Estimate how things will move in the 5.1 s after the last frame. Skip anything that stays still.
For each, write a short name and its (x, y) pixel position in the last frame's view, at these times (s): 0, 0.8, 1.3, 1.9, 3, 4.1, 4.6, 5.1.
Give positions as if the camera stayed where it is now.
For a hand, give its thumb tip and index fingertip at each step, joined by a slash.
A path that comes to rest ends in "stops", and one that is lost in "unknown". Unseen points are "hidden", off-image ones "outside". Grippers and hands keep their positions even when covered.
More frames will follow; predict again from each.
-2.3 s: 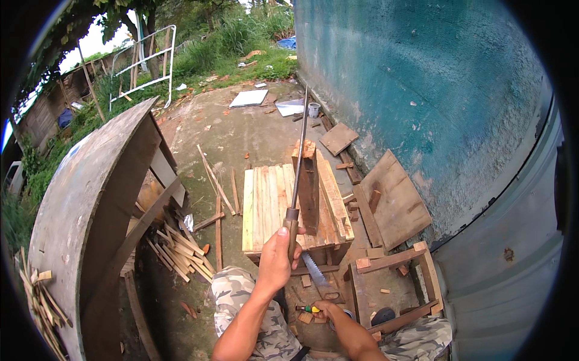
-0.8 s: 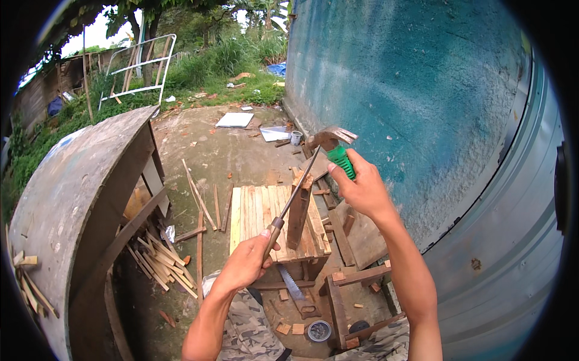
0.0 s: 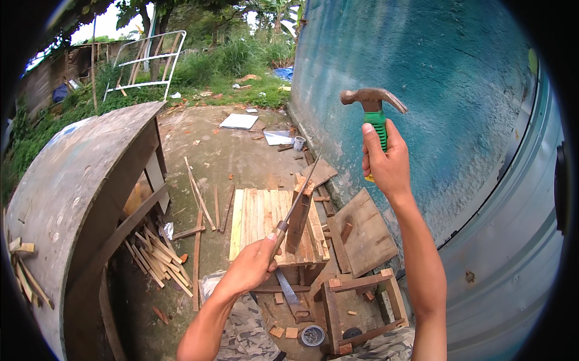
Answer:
claw hammer with green handle: (375, 125) (378, 129) (387, 121) (347, 160) (354, 132) (328, 183) (374, 153) (354, 178)
left hand: (272, 234)/(279, 256) (272, 225)/(276, 251) (266, 221)/(270, 248) (268, 223)/(270, 251) (268, 212)/(267, 244) (276, 215)/(269, 244) (265, 208)/(260, 238) (272, 214)/(266, 245)
right hand: (359, 136)/(360, 144) (367, 144)/(369, 151) (367, 129)/(367, 136) (350, 177)/(351, 162) (358, 155)/(361, 160) (337, 192)/(346, 197) (371, 168)/(369, 178) (352, 187)/(358, 191)

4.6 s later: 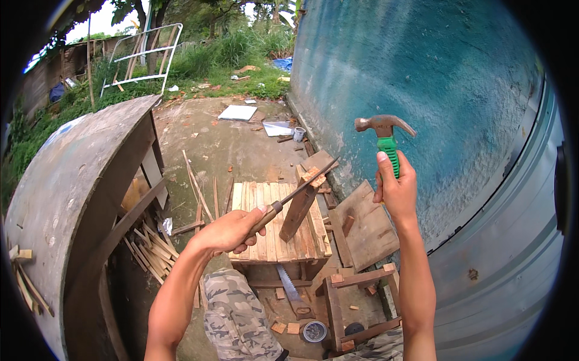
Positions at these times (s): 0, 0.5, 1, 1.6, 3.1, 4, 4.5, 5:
machete with wooden handle: (293, 194) (302, 199) (296, 193) (296, 191) (301, 245) (313, 293) (282, 331) (281, 309)
claw hammer with green handle: (387, 149) (365, 178) (354, 174) (390, 158) (279, 304) stops
short dark wooden beam: (299, 206) (304, 208) (300, 203) (303, 200) (299, 220) (296, 265) (293, 269) (285, 269)
left hand: (265, 205)/(260, 236) (272, 212)/(266, 243) (271, 206)/(264, 238) (265, 205)/(261, 237) (299, 293)/(307, 297) (289, 240)/(302, 251) (292, 254)/(304, 260) (282, 249)/(294, 254)
right hand: (377, 163)/(375, 173) (357, 182)/(363, 187) (353, 181)/(360, 186) (367, 166)/(368, 173) (314, 285)/(300, 286) (300, 327)/(306, 328) (290, 336)/(296, 331) (285, 335)/(291, 333)

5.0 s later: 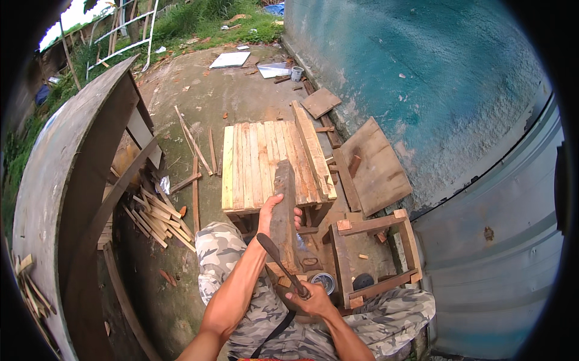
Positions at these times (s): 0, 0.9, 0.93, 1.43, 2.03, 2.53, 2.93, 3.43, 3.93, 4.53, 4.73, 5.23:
machete with wooden handle: (281, 264) (297, 266) (301, 268) (346, 225) (380, 210) (378, 218) (361, 224) (355, 213) (378, 210) (373, 195) (367, 180) (346, 163)
short dark wooden beam: (284, 217) (286, 220) (282, 213) (256, 188) (269, 216) (328, 260) (316, 268) (310, 276) (289, 247) (300, 160) (318, 167) (315, 171)
left hand: (279, 194)/(293, 199) (275, 182)/(285, 191) (272, 177)/(281, 184) (231, 152)/(248, 148) (223, 207)/(250, 185) (299, 267)/(293, 272) (312, 280)/(312, 246) (302, 255)/(307, 239) (305, 249)/(293, 228) (317, 175)/(298, 148) (308, 178)/(309, 149) (294, 150)/(314, 167)
right hand: (287, 294)/(294, 292) (297, 298)/(301, 300) (297, 300)/(301, 303) (321, 279)/(325, 285) (324, 260)/(340, 254) (326, 260)/(346, 254) (313, 276)/(330, 263) (318, 255)/(330, 249) (342, 244)/(343, 246) (347, 249)/(346, 250) (335, 241)/(338, 248) (323, 222)/(327, 228)

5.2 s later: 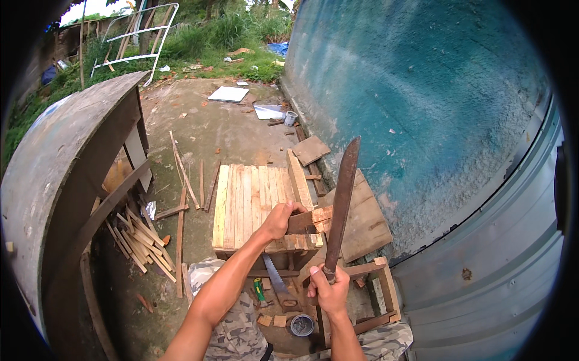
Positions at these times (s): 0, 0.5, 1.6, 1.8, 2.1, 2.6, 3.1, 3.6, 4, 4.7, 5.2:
machete with wooden handle: (339, 217) (330, 201) (305, 203) (305, 203) (302, 201) (293, 197) (304, 198) (353, 165) (360, 178) (365, 170) (395, 179)
short dark wooden beam: (308, 221) (302, 217) (283, 209) (283, 208) (282, 207) (277, 203) (280, 199) (294, 198) (291, 198) (305, 197) (327, 203)
left hand: (291, 200)/(305, 216) (284, 193)/(299, 210) (268, 191)/(277, 206) (268, 192)/(276, 206) (266, 193)/(276, 202) (263, 196)/(273, 197) (264, 194)/(275, 200) (268, 199)/(276, 196) (265, 198)/(273, 196) (295, 209)/(289, 199) (320, 230)/(301, 208)
right hand: (314, 268)/(317, 273) (301, 252)/(305, 262) (290, 257)/(293, 265) (290, 258)/(293, 266) (290, 254)/(292, 263) (285, 251)/(289, 259) (286, 254)/(291, 261) (310, 199)/(315, 196) (309, 200)/(312, 199) (314, 197)/(333, 195) (352, 197)/(366, 199)

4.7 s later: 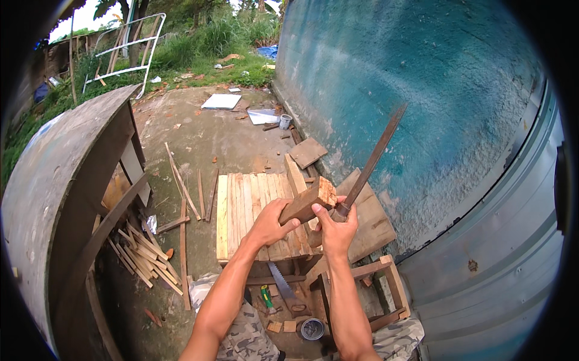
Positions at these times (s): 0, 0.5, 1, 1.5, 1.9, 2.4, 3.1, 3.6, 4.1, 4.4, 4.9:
machete with wooden handle: (365, 171) (396, 179) (389, 216) (360, 202) (326, 212) (303, 217) (300, 218) (293, 213) (317, 215) (324, 205) (287, 204)
short dark wooden beam: (307, 203) (329, 208) (288, 215) (297, 224) (287, 225) (279, 234) (274, 237) (277, 235) (281, 230) (267, 222) (278, 229)
left hand: (297, 216)/(290, 205) (324, 235)/(303, 214) (284, 211)/(292, 220) (288, 247)/(295, 225) (290, 241)/(275, 212) (276, 246)/(271, 218) (261, 216)/(272, 224) (264, 217)/(274, 224) (262, 216)/(272, 222) (254, 212)/(261, 222) (261, 214)/(271, 222)
right hand: (316, 203)/(334, 199) (354, 200)/(368, 201) (365, 245)/(369, 246) (339, 252)/(335, 244) (308, 270)/(306, 258) (296, 269)/(295, 259) (300, 272)/(300, 276) (296, 264)/(299, 270) (304, 267)/(307, 281) (308, 261)/(308, 274) (295, 256)/(296, 262)

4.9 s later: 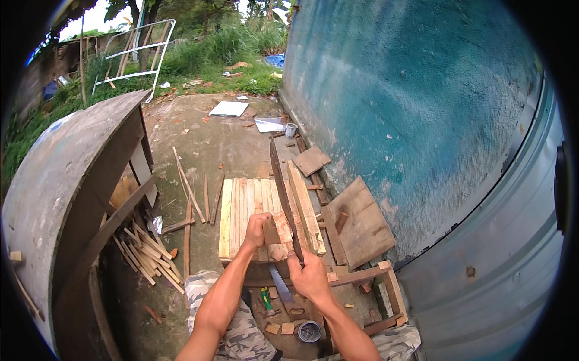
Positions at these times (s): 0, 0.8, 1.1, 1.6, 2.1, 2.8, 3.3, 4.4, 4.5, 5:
machete with wooden handle: (286, 206) (296, 235) (301, 243) (325, 256) (340, 243) (359, 229) (364, 241) (287, 240) (286, 240) (294, 250)
short dark wooden beam: (279, 231) (282, 250) (283, 255) (291, 240) (274, 243) (279, 258) (237, 224) (272, 246) (272, 247) (279, 252)
left hand: (263, 216)/(272, 224) (271, 225)/(279, 231) (273, 228)/(280, 234) (280, 220)/(286, 228) (289, 230)/(296, 242) (272, 228)/(279, 238) (253, 211)/(261, 224) (265, 221)/(272, 230) (266, 221)/(272, 230) (269, 227)/(277, 234)
right hand: (291, 254)/(292, 261) (286, 283)/(295, 291) (283, 296)/(293, 303) (305, 303)/(309, 313) (321, 293)/(322, 301) (304, 270)/(306, 272) (339, 274)/(334, 281) (281, 297)/(284, 303) (281, 296)/(284, 303) (285, 303)/(291, 313)

